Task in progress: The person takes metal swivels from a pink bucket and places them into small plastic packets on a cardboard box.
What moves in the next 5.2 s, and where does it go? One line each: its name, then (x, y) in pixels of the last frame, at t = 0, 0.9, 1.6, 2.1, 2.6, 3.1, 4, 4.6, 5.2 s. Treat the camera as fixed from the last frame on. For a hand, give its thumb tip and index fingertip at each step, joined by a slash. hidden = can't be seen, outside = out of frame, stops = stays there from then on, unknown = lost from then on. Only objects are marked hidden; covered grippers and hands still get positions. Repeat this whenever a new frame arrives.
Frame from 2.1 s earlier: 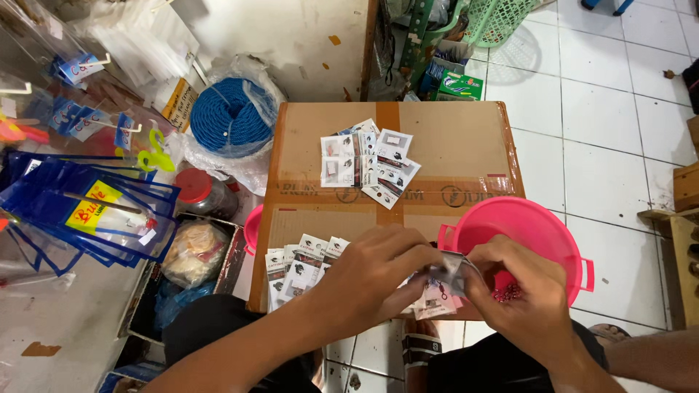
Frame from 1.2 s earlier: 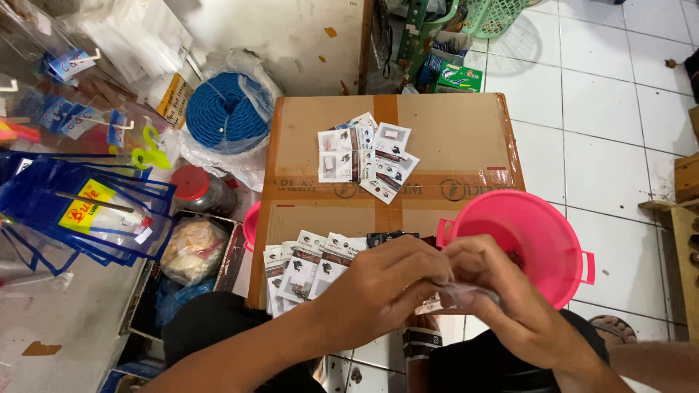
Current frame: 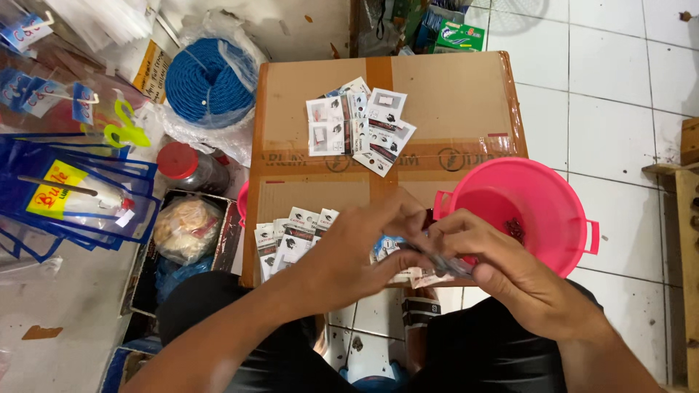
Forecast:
small clear plastic packet with printed card: (439, 258) (456, 242) (441, 234) (442, 238) (447, 243) (444, 237) (445, 241) (447, 242) (454, 251)
left hand: (433, 263)/(414, 232) (455, 304)/(450, 195) (442, 264)/(442, 199) (444, 268)/(444, 207) (452, 271)/(450, 214) (449, 267)/(446, 208) (448, 268)/(447, 211) (449, 270)/(448, 211) (455, 278)/(459, 221)
right hand: (479, 270)/(433, 260) (450, 278)/(450, 245) (498, 233)/(479, 202) (484, 249)/(465, 238) (493, 241)/(500, 246) (479, 249)/(474, 234) (492, 254)/(489, 260) (493, 256)/(494, 265) (490, 220)/(486, 217)

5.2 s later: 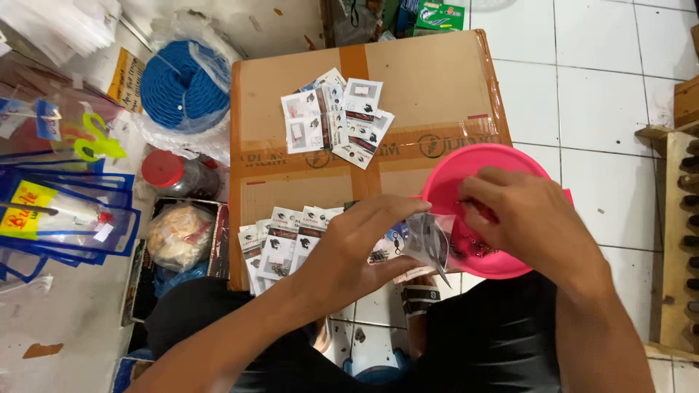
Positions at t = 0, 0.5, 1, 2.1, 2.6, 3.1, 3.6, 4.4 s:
small clear plastic packet with printed card: (426, 239) (418, 227) (415, 225) (407, 214) (412, 221) (412, 231) (412, 230) (419, 228)
small metal swivel: hidden (449, 217) (440, 226) (489, 203) (478, 216) (447, 231) hidden hidden
left hand: (429, 266)/(429, 209) (427, 267)/(419, 198) (426, 267)/(417, 195) (416, 252)/(403, 183) (421, 257)/(409, 190) (423, 263)/(421, 203) stops
right hand: (468, 204)/(465, 201) (453, 213)/(457, 209) (448, 219)/(452, 220) (499, 209)/(506, 193) (487, 221)/(489, 207) (454, 233)/(460, 219) (440, 235)/(439, 221) (518, 214)/(508, 219)

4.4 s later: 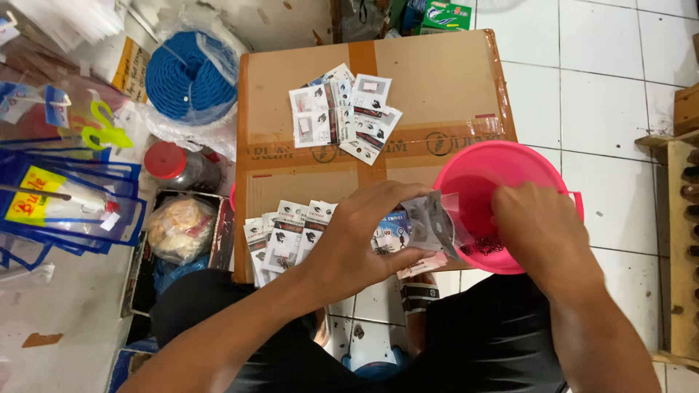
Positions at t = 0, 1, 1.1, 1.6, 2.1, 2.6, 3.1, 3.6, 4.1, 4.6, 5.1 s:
small clear plastic packet with printed card: (430, 223) (422, 213) (421, 211) (424, 217) stops
small metal swivel: hidden hidden hidden hidden hidden hidden hidden hidden hidden (475, 195) (461, 216)
left hand: (437, 256)/(434, 194) (431, 247)/(423, 185) (432, 245)/(421, 183) (434, 242)/(428, 191) (434, 243)/(430, 190) (435, 244)/(428, 189) (435, 243)/(427, 187) (433, 242)/(424, 186) (431, 242)/(422, 185) (430, 244)/(422, 186) (435, 245)/(429, 192)
right hand: (523, 213)/(513, 218) (459, 211)/(459, 211) (467, 213)/(460, 202) (460, 212)/(461, 211) (453, 213)/(461, 207) (467, 198)/(469, 200) (487, 221)/(478, 225) (466, 208)/(478, 207) (469, 201)/(454, 190) (484, 198)/(487, 186) (463, 216)/(473, 207)

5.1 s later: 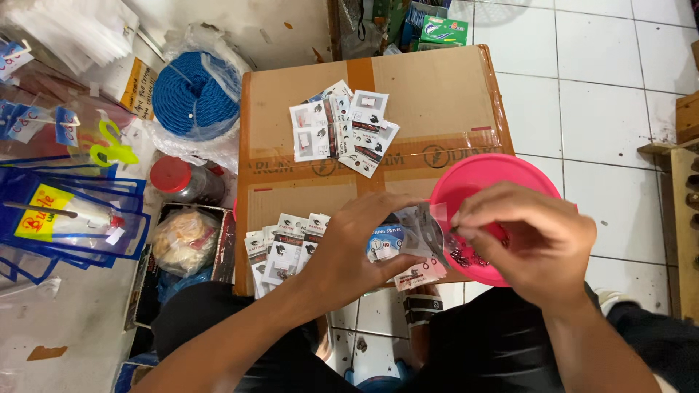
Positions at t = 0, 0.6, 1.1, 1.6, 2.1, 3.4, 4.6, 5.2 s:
small clear plastic packet with printed card: (419, 230) (419, 230) (417, 229) (418, 229) (418, 232) (417, 230) (397, 206) (390, 206)
pink plastic bucket with handles: (496, 219) (496, 219) (496, 219) (496, 219) (496, 219) (496, 219) (490, 216) (519, 199)
small metal swivel: (454, 229) (443, 229) (450, 235) (471, 229) (452, 231) hidden hidden hidden
left hand: (430, 258)/(423, 206) (430, 260)/(421, 202) (429, 259)/(419, 202) (428, 258)/(419, 201) (429, 262)/(424, 205) (428, 261)/(423, 205) (410, 240)/(395, 177) (402, 241)/(385, 175)
right hand: (457, 229)/(465, 220) (444, 236)/(455, 231) (459, 231)/(471, 233) (474, 220)/(484, 224) (461, 223)/(465, 228) (453, 227)/(451, 234) (433, 257)/(422, 246) (453, 234)/(437, 225)

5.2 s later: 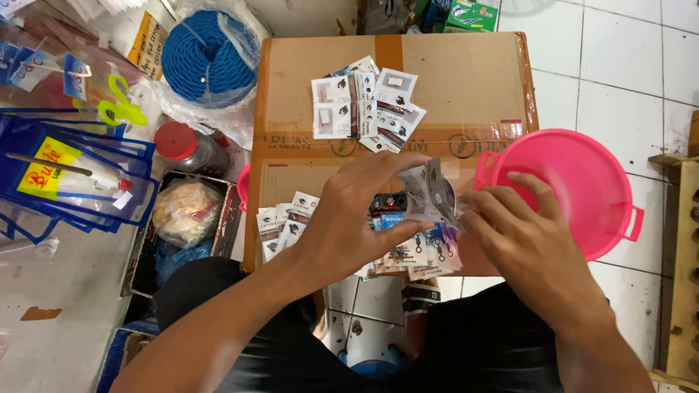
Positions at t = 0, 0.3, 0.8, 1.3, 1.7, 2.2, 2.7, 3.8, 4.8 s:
small clear plastic packet with printed card: (428, 192) (426, 193) (423, 198) (426, 202) (430, 210) (454, 237) (452, 235) (441, 193) (442, 193)
pink plastic bucket with handles: (559, 196) (561, 197) (561, 197) (561, 197) (561, 197) (561, 197) (561, 197) (524, 210) (526, 210)
left hand: (436, 230)/(427, 159) (435, 228)/(424, 159) (431, 231)/(424, 163) (433, 236)/(428, 168) (437, 241)/(433, 176) (451, 250)/(461, 205) (448, 250)/(457, 204) (453, 238)/(437, 161) (454, 232)/(436, 163)
right hand: (481, 227)/(464, 216) (461, 258)/(456, 245) (461, 244)/(446, 232) (455, 242)/(445, 233) (461, 232)/(457, 232) (486, 241)/(491, 236) (483, 242)/(478, 228) (493, 238)/(511, 226) (502, 224)/(500, 224)

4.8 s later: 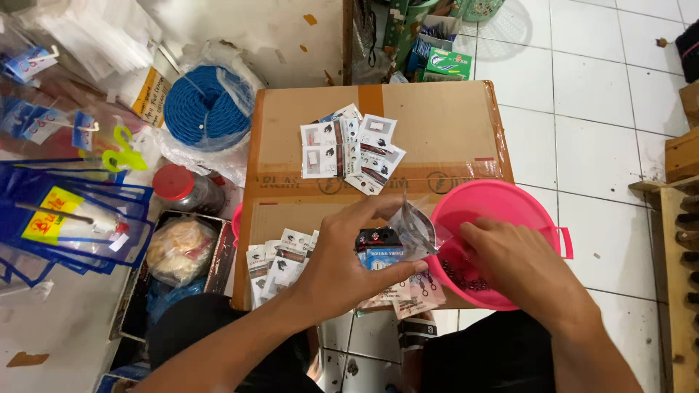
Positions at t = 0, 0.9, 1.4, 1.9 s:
small clear plastic packet with printed card: (413, 230) (417, 238) (430, 248) (436, 261)
small metal swivel: hidden (466, 238) (479, 253) (459, 264)
left hand: (425, 267)/(407, 204) (432, 272)/(413, 216) (436, 280)/(422, 221) (444, 288)/(440, 234)
right hand: (481, 256)/(479, 256) (476, 239)/(470, 235) (486, 253)/(488, 242) (465, 265)/(456, 250)

